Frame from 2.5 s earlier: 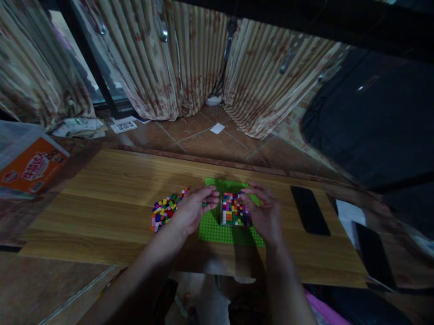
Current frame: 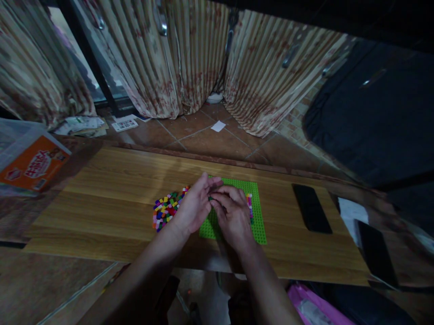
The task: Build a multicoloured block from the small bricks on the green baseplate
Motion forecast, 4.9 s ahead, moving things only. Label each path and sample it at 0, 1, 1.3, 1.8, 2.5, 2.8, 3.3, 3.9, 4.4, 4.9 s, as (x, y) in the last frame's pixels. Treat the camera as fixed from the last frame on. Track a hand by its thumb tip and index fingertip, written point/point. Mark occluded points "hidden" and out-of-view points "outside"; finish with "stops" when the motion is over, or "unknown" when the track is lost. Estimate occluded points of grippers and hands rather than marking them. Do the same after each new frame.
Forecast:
small dark green brick: (210, 200) (238, 200) (237, 200) (239, 197) hidden hidden hidden hidden hidden hidden
pile of loose multicoloured bricks: (168, 208) (168, 208) (168, 208) (168, 208) (168, 208) (168, 208) (168, 208) (168, 208) (178, 206) (168, 205)
left hand: (207, 172)/(221, 181) (222, 190)/(221, 190) (223, 191)/(222, 191) (223, 191)/(223, 191) (222, 190)/(222, 190) (222, 190)/(222, 191) (218, 188)/(218, 188) (157, 165)/(159, 164) (148, 163)/(150, 163) (148, 164)/(151, 163)
right hand: (213, 200)/(208, 197) (242, 198)/(237, 198) (242, 197)/(237, 196) (242, 197)/(239, 194) (242, 192)/(245, 189) (240, 192)/(241, 191) (241, 191)/(239, 193) (166, 239)/(168, 216) (150, 229)/(146, 224) (173, 206)/(170, 203)

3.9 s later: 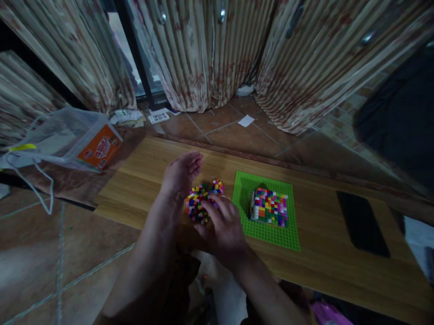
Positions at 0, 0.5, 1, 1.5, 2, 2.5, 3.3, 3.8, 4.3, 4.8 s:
small purple brick: hidden hidden hidden hidden hidden hidden hidden (224, 185) (285, 195) (276, 196)
pile of loose multicoloured bricks: (202, 200) (208, 195) (201, 193) (206, 198) (212, 196) stops
left hand: (196, 154)/(197, 154) (189, 152)/(190, 152) (189, 153)/(191, 152) (195, 154)/(196, 153) (197, 154)/(198, 153) (198, 154)/(199, 154) (199, 154)/(200, 155) (203, 155)/(203, 155) (226, 162)/(222, 164) (262, 196)/(263, 186)
right hand: (200, 223)/(202, 203) (184, 212)/(180, 207) (205, 195)/(201, 191) (214, 181)/(216, 178) (224, 190)/(221, 188) (220, 193)/(219, 188) (217, 193)/(218, 191) (225, 188)/(223, 188) (284, 197)/(285, 197) (278, 199)/(274, 199)

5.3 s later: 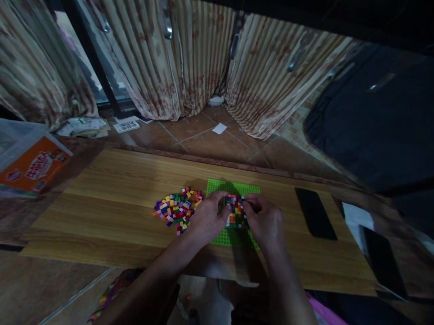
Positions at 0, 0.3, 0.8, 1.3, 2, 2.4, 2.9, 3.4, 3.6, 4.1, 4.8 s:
small pale brick: hidden hidden hidden hidden hidden hidden (228, 205) (246, 200) (245, 200) (247, 199) hidden
left hand: (228, 207)/(228, 195) (228, 206)/(229, 196) (229, 208)/(229, 196) (225, 203)/(225, 193) (189, 178)/(192, 173) (191, 178)/(193, 174) (200, 181)/(200, 179) (207, 183)/(207, 182) (208, 183)/(207, 182) (212, 188)/(212, 186) (197, 182)/(200, 179)
right hand: (246, 201)/(244, 199) (247, 200)/(245, 200) (248, 200)/(248, 202) (254, 196)/(256, 200) (191, 234)/(183, 231) (186, 228)/(183, 233) (229, 210)/(225, 210) (247, 201)/(245, 202) (246, 200)/(246, 201) (245, 200)/(250, 191) (218, 227)/(212, 223)

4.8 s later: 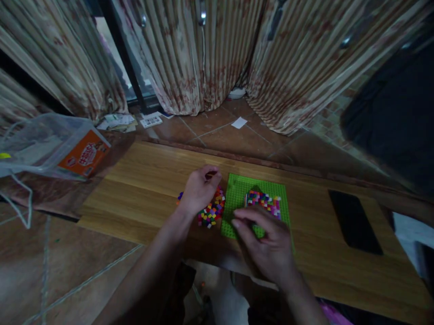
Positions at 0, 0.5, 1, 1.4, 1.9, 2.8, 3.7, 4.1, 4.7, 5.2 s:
small yellow brick: hidden hidden hidden hidden (243, 199) (272, 194) (277, 196) (277, 196) (279, 195) hidden
left hand: (220, 174)/(223, 172) (215, 173)/(219, 170) (215, 172)/(219, 171) (217, 173)/(220, 172) (236, 180)/(246, 187) (245, 186)/(249, 187) (250, 187)/(251, 186) (251, 188)/(251, 188) (254, 190)/(254, 190) (240, 172)/(251, 181)
right hand: (241, 220)/(236, 216) (213, 226)/(206, 228) (210, 226)/(206, 227) (213, 221)/(207, 226) (242, 202)/(238, 197) (276, 195)/(278, 191) (277, 196)/(277, 194) (277, 197)/(278, 194) (277, 197)/(281, 196) (255, 201)/(250, 196)

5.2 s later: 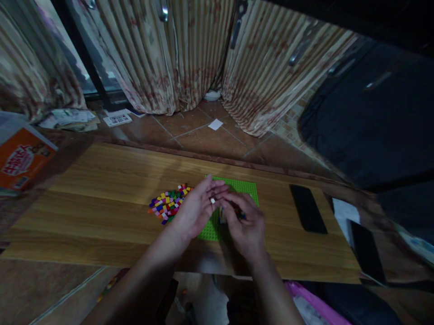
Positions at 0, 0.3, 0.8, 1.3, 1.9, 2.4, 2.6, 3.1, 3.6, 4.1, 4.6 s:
small white brick: (213, 200) (216, 202) (252, 195) (250, 197) (252, 196) (249, 194) hidden hidden hidden hidden hidden
left hand: (212, 176)/(223, 184) (214, 175)/(227, 184) (224, 186)/(224, 188) (227, 189)/(227, 190) (227, 190)/(225, 191) (226, 190)/(226, 191) (226, 189)/(226, 191) (222, 187)/(221, 189) (183, 166)/(183, 167) (180, 167)/(183, 169) (190, 171)/(190, 172)
right hand: (228, 203)/(223, 199) (216, 204)/(212, 199) (253, 197)/(249, 196) (252, 199)/(248, 199) (253, 198)/(251, 196) (250, 194)/(248, 196) (250, 194)/(247, 196) (253, 192)/(248, 195) (214, 200)/(207, 199) (191, 214)/(187, 214) (214, 204)/(209, 202)

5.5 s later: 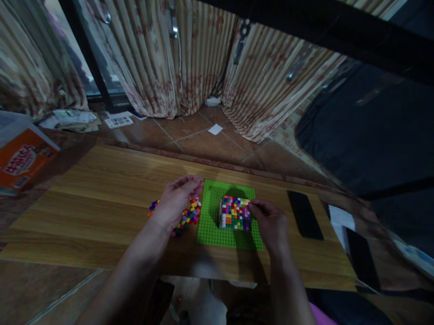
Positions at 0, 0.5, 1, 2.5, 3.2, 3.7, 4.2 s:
left hand: (203, 180)/(203, 182) (203, 180)/(203, 182) (204, 181)/(203, 182) (188, 175)/(188, 175) stops
right hand: (250, 204)/(249, 204) (252, 202)/(250, 204) (249, 201)/(249, 203) (190, 225)/(183, 221) (187, 223)/(182, 218) (180, 223)/(180, 218) (189, 214)/(184, 212)

